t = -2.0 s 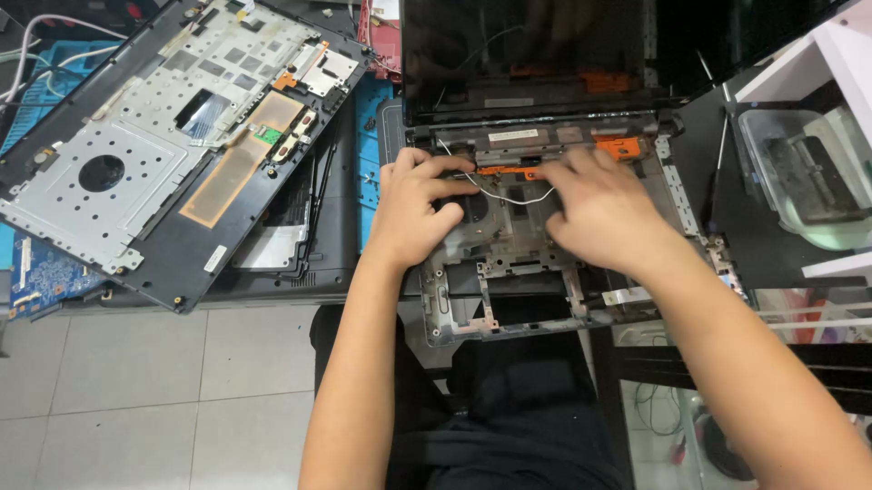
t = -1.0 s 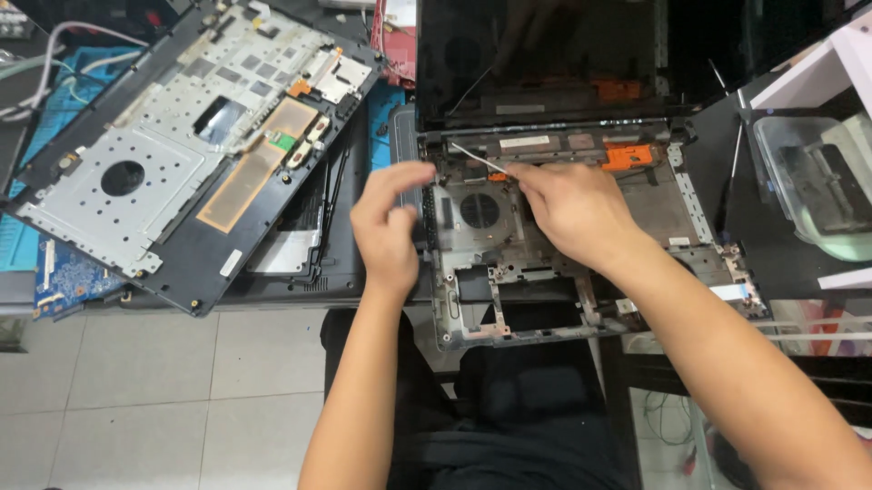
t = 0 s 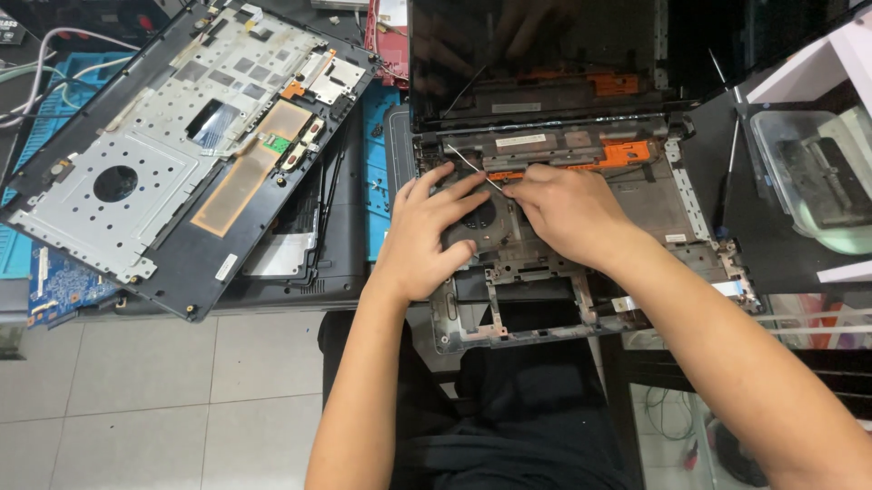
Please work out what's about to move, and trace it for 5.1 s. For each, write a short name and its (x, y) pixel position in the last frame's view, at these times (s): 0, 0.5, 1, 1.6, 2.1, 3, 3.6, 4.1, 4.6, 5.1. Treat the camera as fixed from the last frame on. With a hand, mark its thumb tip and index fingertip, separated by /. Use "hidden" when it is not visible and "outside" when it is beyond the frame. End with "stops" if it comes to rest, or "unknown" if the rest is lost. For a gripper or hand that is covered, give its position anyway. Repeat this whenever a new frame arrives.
thin white antenna cable: (499, 188) (507, 174) (485, 187) (462, 179) (444, 186) (447, 188) (466, 203) (499, 212) (457, 195) (464, 183)
left hand: (472, 253)/(484, 195) (445, 204)/(458, 171) (415, 190)/(426, 170) (409, 186)/(424, 164) (424, 190)/(434, 164) (435, 194)/(438, 171) stops
right hand: (522, 200)/(508, 193) (521, 179)/(517, 175) (485, 195)/(490, 172) (465, 186)/(458, 175) (454, 197)/(444, 184) (467, 206)/(456, 191) (476, 198)/(480, 165) (472, 140)/(474, 136) (468, 204)/(465, 192) (473, 196)/(464, 151)

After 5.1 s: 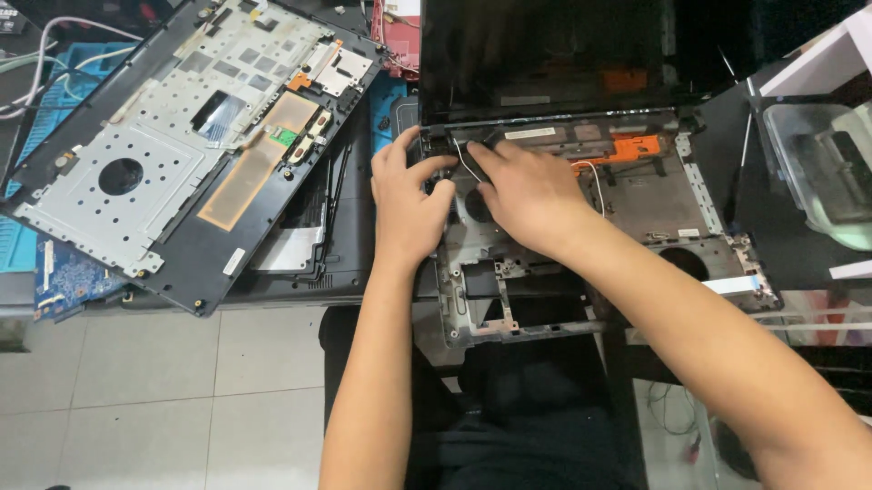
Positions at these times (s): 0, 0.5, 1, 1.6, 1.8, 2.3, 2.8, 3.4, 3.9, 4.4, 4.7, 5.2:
thin white antenna cable: (474, 177) (464, 167) (466, 168) (463, 166) (466, 165) (473, 170) (474, 170) (473, 172) (483, 179) (493, 179) (501, 183) (498, 187)
left hand: (447, 188)/(452, 164) (451, 193)/(456, 159) (456, 196)/(456, 164) (458, 197)/(461, 164) (458, 197)/(461, 166) (458, 197)/(462, 165) (460, 198)/(462, 167) (462, 197)/(464, 169) (465, 203)/(465, 170) (469, 209)/(471, 175) (469, 209)/(471, 176) (465, 203)/(470, 175)
right hand: (483, 191)/(474, 145) (490, 181)/(476, 178) (488, 179)/(474, 169) (489, 176)/(474, 172) (495, 180)/(476, 175) (499, 183)/(484, 175) (494, 175)/(484, 168) (487, 172)/(486, 173) (506, 194)/(494, 189) (525, 185)/(505, 180) (530, 191)/(515, 187) (524, 205)/(515, 198)

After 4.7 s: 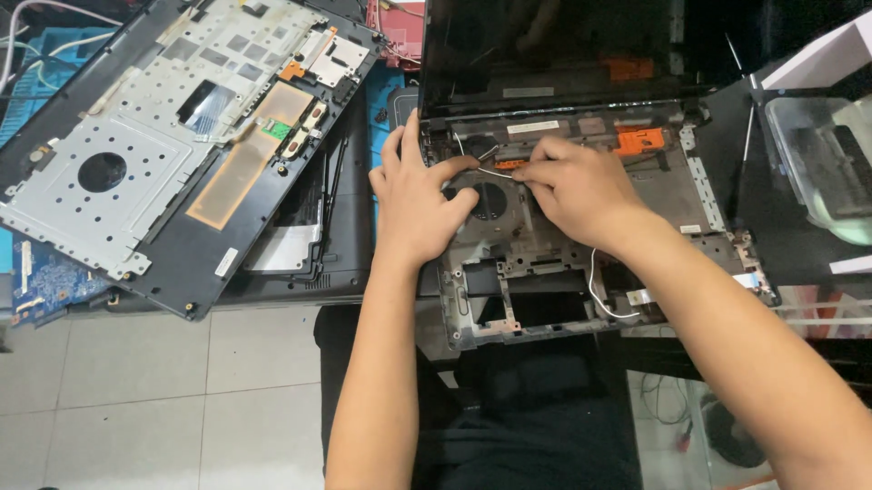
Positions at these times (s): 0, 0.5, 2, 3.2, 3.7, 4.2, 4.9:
thin white antenna cable: (504, 176) (502, 180) (509, 179) (520, 192) (518, 193) (520, 201) (521, 205)
left hand: (471, 202)/(473, 168) (467, 197)/(472, 167) (479, 210)/(492, 181) (481, 216)/(495, 200) (486, 215)/(495, 202) (492, 229)/(512, 195) (498, 245)/(510, 189)
right hand: (534, 184)/(518, 180) (528, 199)/(519, 191) (535, 195)/(521, 184) (529, 200)/(535, 199) (531, 211)/(526, 204) (534, 229)/(531, 220) (534, 223)/(526, 212)

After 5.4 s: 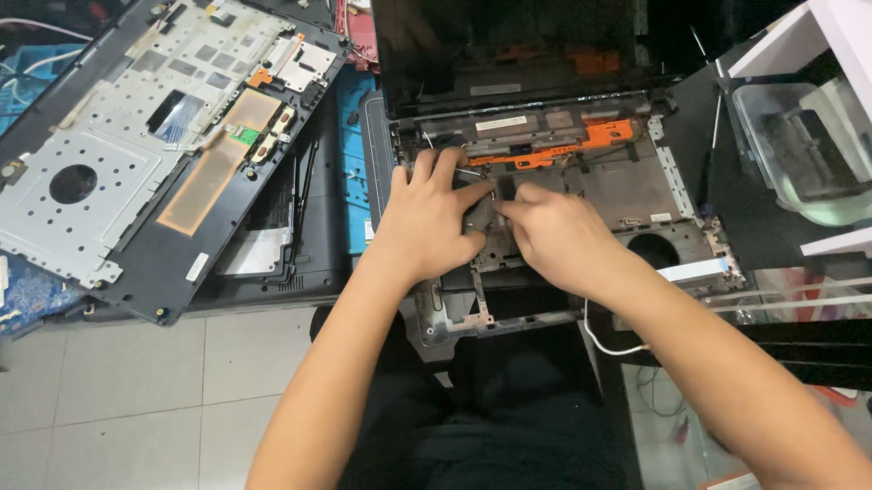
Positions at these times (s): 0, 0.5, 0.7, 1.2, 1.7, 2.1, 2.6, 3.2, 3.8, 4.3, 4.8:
thin white antenna cable: (495, 200) (498, 216) (497, 215) (494, 214) (497, 217) (495, 218) (493, 222) (489, 226) stops
left hand: (476, 240)/(485, 183) (476, 233)/(486, 185) (490, 216)/(473, 216) (493, 252)/(486, 244) (486, 259)/(493, 248) (473, 255)/(494, 239) (463, 253)/(483, 237) (455, 253)/(468, 241) (463, 264)/(470, 251) (466, 267)/(479, 246) (459, 256)/(468, 240)
right hand: (510, 224)/(498, 209) (509, 231)/(507, 228) (508, 227)/(503, 215) (524, 222)/(502, 217) (512, 216)/(490, 209) (514, 219)/(496, 209) (521, 227)/(499, 213) (524, 227)/(500, 222) (523, 229)/(503, 224) (525, 235)/(503, 227) (521, 238)/(498, 228)

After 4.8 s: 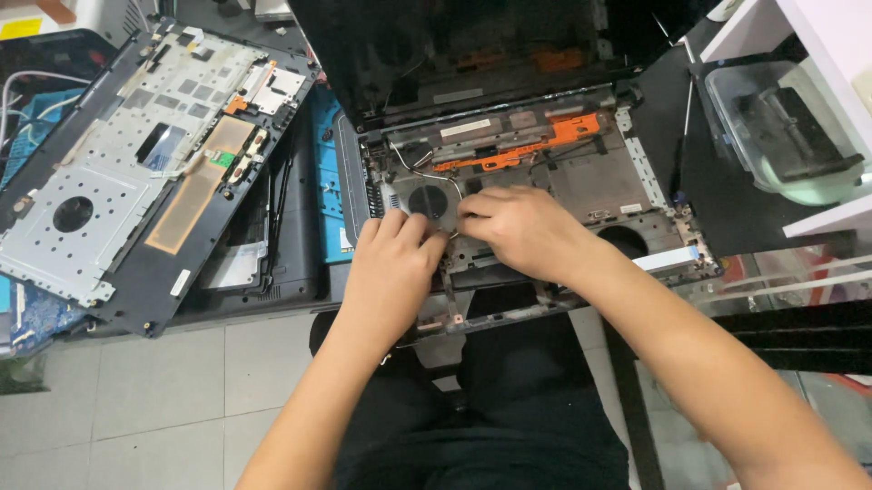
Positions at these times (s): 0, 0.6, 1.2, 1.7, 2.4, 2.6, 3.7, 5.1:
thin white antenna cable: (455, 231) (455, 230) (452, 233) (449, 237) (441, 243) (435, 247) (434, 256) (448, 255)
left hand: (429, 257)/(437, 241) (424, 257)/(429, 246) (420, 254)/(428, 239) (420, 264)/(425, 256) (421, 268)/(430, 256) (427, 292)/(407, 274) (446, 369)/(444, 354) (460, 343)/(442, 308)
right hand: (491, 236)/(468, 228) (496, 240)/(470, 233) (487, 239)/(463, 237) (483, 250)/(461, 239) (482, 256)/(454, 240) (482, 256)/(453, 239) (448, 339)/(424, 322) (447, 237)/(448, 234)

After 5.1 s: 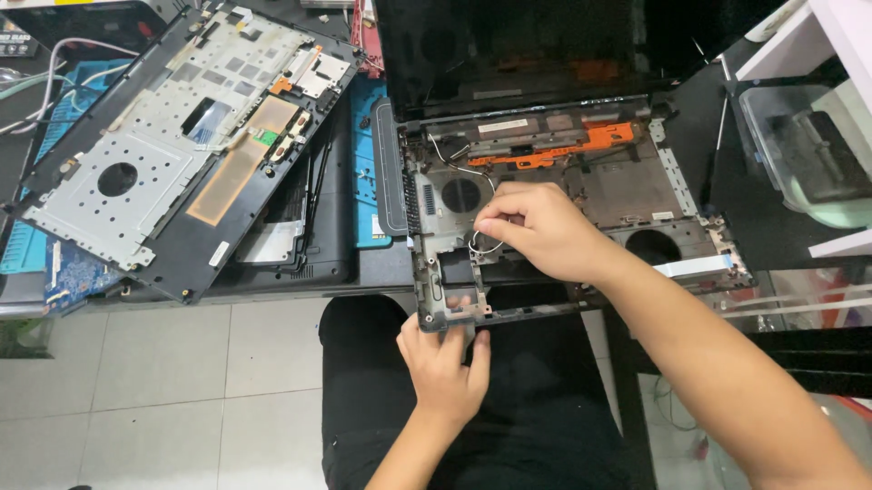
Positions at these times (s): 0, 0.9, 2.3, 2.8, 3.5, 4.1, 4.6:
thin white antenna cable: (480, 246) (476, 250) (471, 246) (475, 251) (485, 249) (480, 274) (482, 285)
left hand: (483, 335)/(468, 299) (491, 296)/(482, 261) (471, 289)/(469, 273) (472, 288)/(470, 273) (483, 311)/(482, 310) (518, 378)/(513, 373) (523, 370)/(522, 361)
right hand: (481, 228)/(481, 226) (478, 243)/(485, 235) (477, 250)/(475, 235) (490, 242)/(480, 238) (518, 276)/(513, 249) (489, 263)/(481, 251) (466, 251)/(486, 247)

